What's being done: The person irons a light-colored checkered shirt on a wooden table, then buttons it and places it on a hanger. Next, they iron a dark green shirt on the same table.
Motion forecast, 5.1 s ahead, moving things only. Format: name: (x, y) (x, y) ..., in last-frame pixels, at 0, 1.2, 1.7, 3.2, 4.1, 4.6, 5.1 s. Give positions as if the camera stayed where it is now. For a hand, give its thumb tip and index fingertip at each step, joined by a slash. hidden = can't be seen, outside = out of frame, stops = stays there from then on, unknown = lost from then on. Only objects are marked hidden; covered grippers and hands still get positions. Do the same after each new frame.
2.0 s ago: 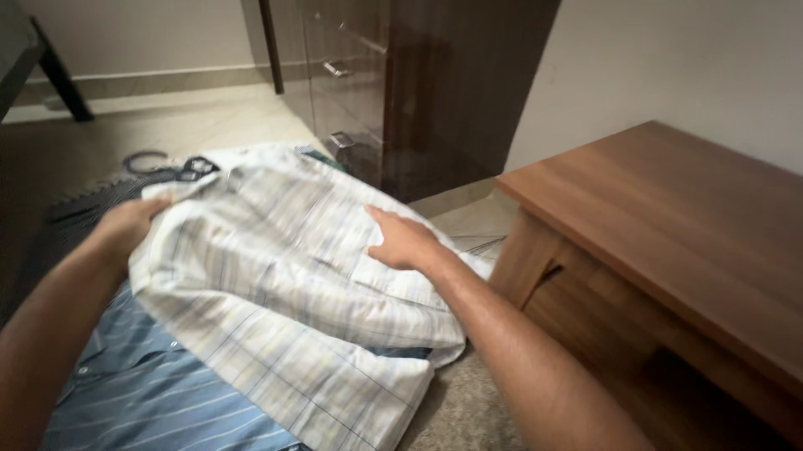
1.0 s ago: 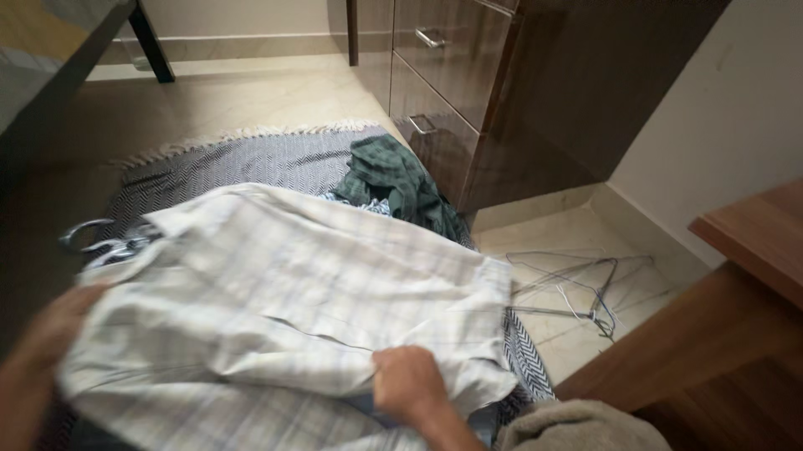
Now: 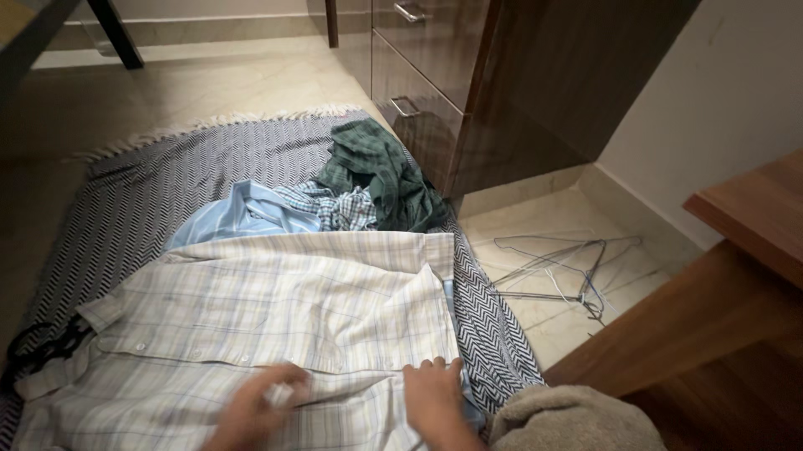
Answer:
light checkered shirt: (263, 338) (268, 370) (269, 353) (328, 288) (309, 287) (286, 281) (293, 290)
left hand: (301, 394)/(302, 383) outside/(398, 446) outside (393, 221)/(386, 219) (397, 252)/(395, 253) (376, 266)/(385, 257) (274, 219)/(277, 213)
right hand: (417, 390)/(412, 374) (424, 390)/(438, 347) (448, 433)/(456, 428) (436, 321)/(427, 301) (440, 316)/(435, 297) (426, 322)/(440, 308) (401, 328)/(415, 294)

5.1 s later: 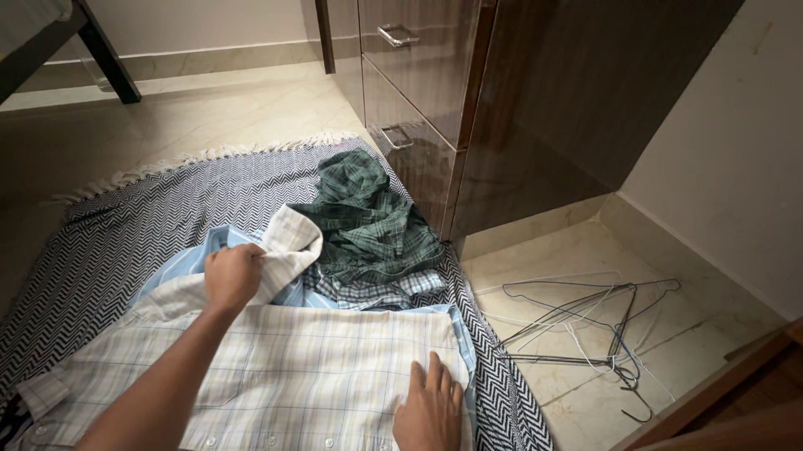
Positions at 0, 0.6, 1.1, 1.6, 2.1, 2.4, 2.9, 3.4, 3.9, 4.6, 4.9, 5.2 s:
light checkered shirt: (257, 382) (258, 403) (287, 392) (288, 381) stops
light blue striped shirt: (194, 257) (194, 257) (194, 257) (223, 271) (233, 262) (293, 280) (249, 250) (253, 262) (258, 256) (257, 354) stops
dark green plaid shirt: (366, 219) (366, 219) (366, 219) (366, 219) (366, 219) (366, 219) (366, 219) (366, 219) (366, 219) (366, 219) (379, 207) (370, 143)
left hand: (258, 259)/(262, 250) (252, 335)/(250, 342) (273, 240)/(276, 236) (307, 293)/(290, 277) (302, 210)/(289, 208) (313, 187)/(314, 187) (256, 272)/(223, 228) (245, 249)/(239, 220) (306, 211)/(311, 203) (392, 283)/(406, 228) (374, 210)/(379, 196) (325, 71)/(334, 48)
right hand: (402, 405)/(420, 358) (403, 418)/(419, 372) (413, 421)/(424, 373) (412, 415)/(428, 371) (407, 416)/(425, 372) (407, 416)/(424, 371) (406, 413)/(424, 370) (416, 391)/(415, 382) (400, 434)/(419, 378) (406, 415)/(417, 371) (414, 397)/(430, 354) (416, 391)/(434, 353)

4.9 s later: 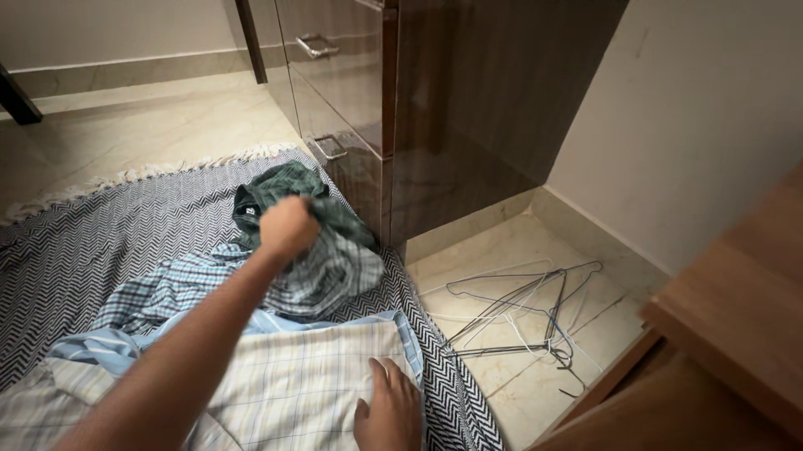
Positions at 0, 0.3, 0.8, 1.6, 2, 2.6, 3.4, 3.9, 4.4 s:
dark green plaid shirt: (301, 215) (275, 151) hidden hidden hidden hidden hidden hidden hidden
left hand: (305, 220)/(311, 206) (226, 83)/(231, 59) (393, 337)/(423, 300) outside unknown
right hand: (360, 404)/(375, 358) (362, 398)/(377, 356) (388, 310)/(410, 259) outside unknown

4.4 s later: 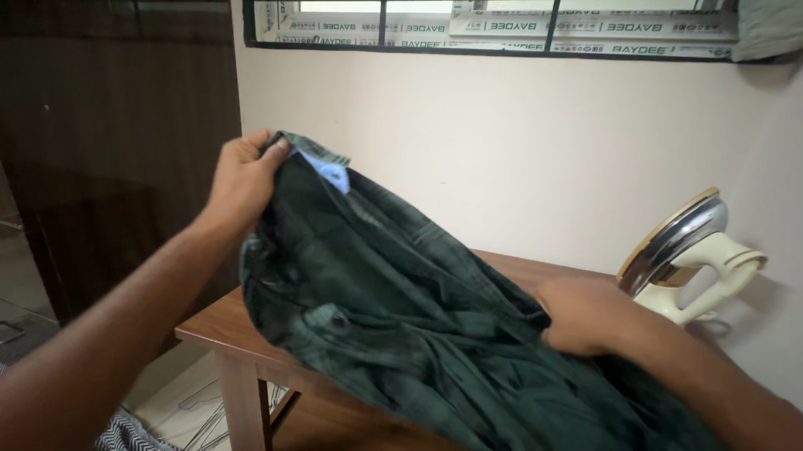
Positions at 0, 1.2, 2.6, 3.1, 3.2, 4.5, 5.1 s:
dark green plaid shirt: (433, 332) (404, 336) (426, 383) (459, 358) (459, 357) (421, 349) (437, 345)
left hand: (294, 141)/(305, 151) (306, 258)/(300, 252) (499, 335)/(501, 327) (487, 230)/(488, 234) (478, 245)/(470, 251) (380, 295)/(390, 276) (382, 262)/(388, 251)
right hand: (536, 343)/(530, 314) (514, 341)/(516, 315) (528, 406)/(533, 375) (602, 344)/(603, 335) (627, 300)/(641, 301) (534, 341)/(510, 313) (493, 270)/(495, 265)

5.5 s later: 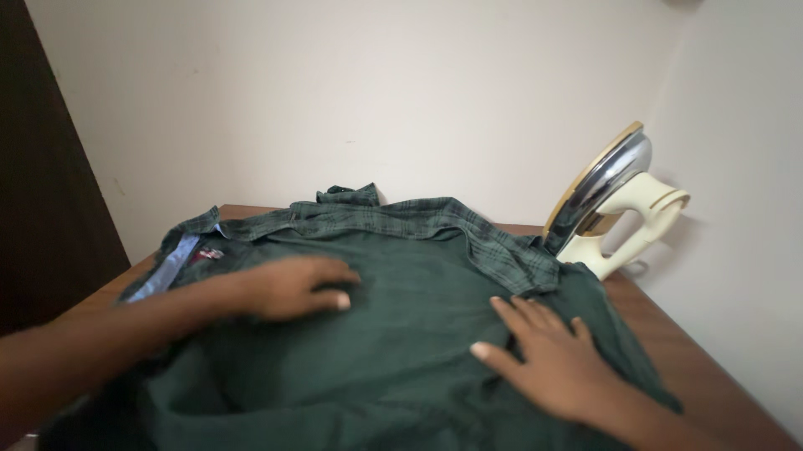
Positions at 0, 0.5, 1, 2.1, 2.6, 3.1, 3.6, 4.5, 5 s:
dark green plaid shirt: (383, 319) (391, 318) (362, 307) (359, 318) (368, 309) (367, 309) (355, 314) (389, 341) (402, 333)
cream and chrome iron: (612, 204) (612, 204) (612, 204) (612, 204) (612, 204) (612, 204) (612, 204) (612, 204) (631, 217)
left hand: (341, 302)/(352, 270) (359, 327)/(367, 295) (216, 279)/(231, 223) (205, 271)/(207, 266) (236, 232)/(232, 238) (228, 232)/(217, 230) (167, 294)/(178, 278) (338, 299)/(343, 273) (542, 402)/(548, 347)
right hand: (481, 353)/(498, 298) (534, 309)/(531, 290) (399, 239)/(398, 225) (359, 277)/(380, 245) (380, 252)/(394, 222) (416, 229)/(431, 223) (326, 287)/(335, 250) (555, 217)/(581, 186) (632, 242)/(622, 252)

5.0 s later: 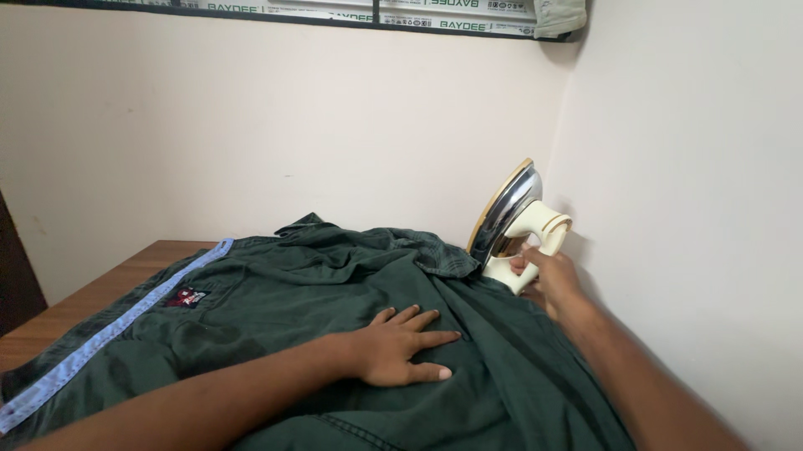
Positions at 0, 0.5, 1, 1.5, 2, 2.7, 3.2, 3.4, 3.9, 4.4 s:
dark green plaid shirt: (333, 332) (351, 311) (363, 305) (379, 310) (373, 316) (342, 356) (326, 362) (321, 360) (310, 367) (292, 364)
cream and chrome iron: (518, 225) (546, 145) (562, 106) (523, 132) (519, 142) (393, 219) (297, 251) (258, 261) (251, 291) (304, 306)
left hand: (446, 377)/(458, 336) (507, 300)/(483, 292) (565, 304)/(572, 304) (533, 301)/(530, 290) (582, 290)/(588, 276) (244, 304)/(252, 280) (99, 345)/(108, 321) (48, 389)/(29, 346) outside outside
right hand: (528, 248)/(523, 256) (572, 134)/(569, 145) (616, 77)/(607, 99) (571, 110)/(564, 126) (557, 122)/(553, 130) (377, 175)/(391, 183) (222, 220)/(258, 213) (165, 240)/(211, 221) (146, 287)/(198, 255) (213, 290)/(258, 264)

